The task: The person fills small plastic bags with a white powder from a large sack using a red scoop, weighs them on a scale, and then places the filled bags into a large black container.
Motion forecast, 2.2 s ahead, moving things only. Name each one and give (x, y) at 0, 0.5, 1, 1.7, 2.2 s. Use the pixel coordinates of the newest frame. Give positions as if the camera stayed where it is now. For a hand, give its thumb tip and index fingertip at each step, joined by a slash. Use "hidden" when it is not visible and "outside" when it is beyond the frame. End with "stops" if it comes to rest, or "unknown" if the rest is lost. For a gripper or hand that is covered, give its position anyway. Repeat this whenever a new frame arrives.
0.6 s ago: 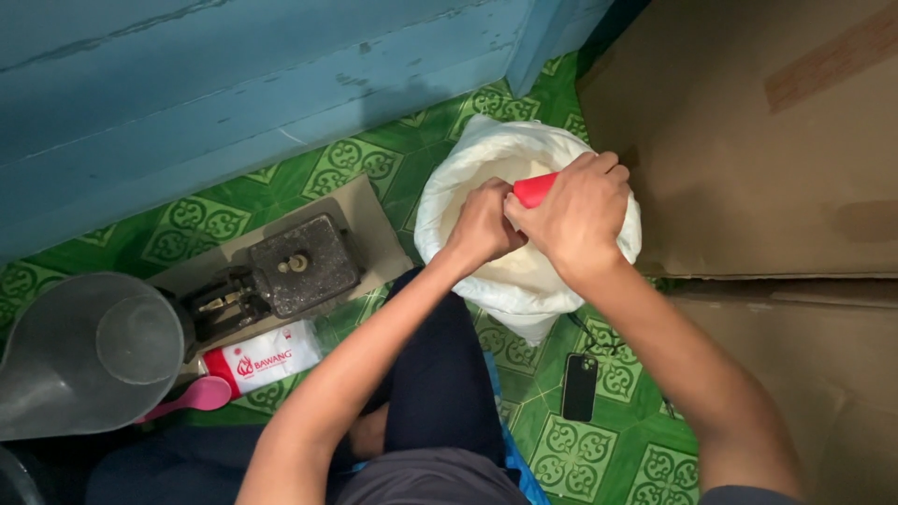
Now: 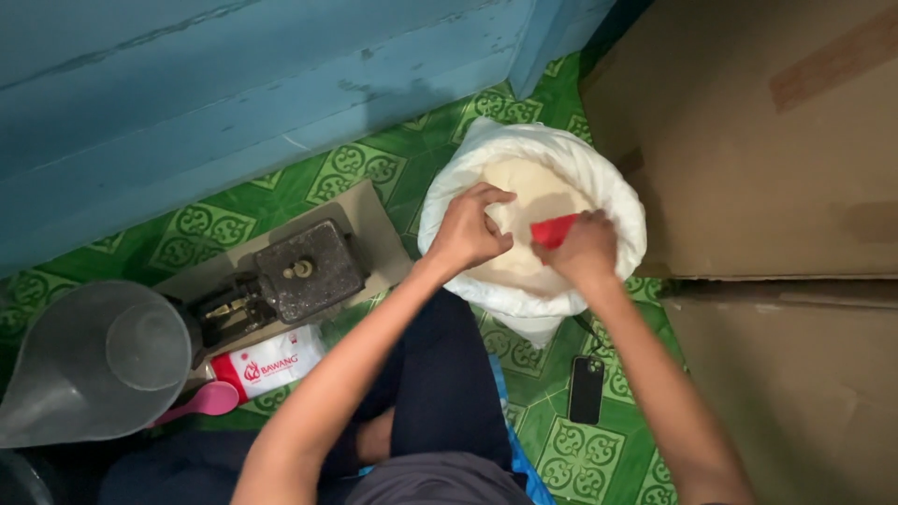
red plastic scoop: (554, 231) (526, 256) (574, 222) (565, 206) (558, 203)
right hand: (529, 247)/(584, 227) (503, 274)/(532, 258) (571, 223)/(602, 228) (534, 210)/(608, 196) (525, 206)/(601, 191)

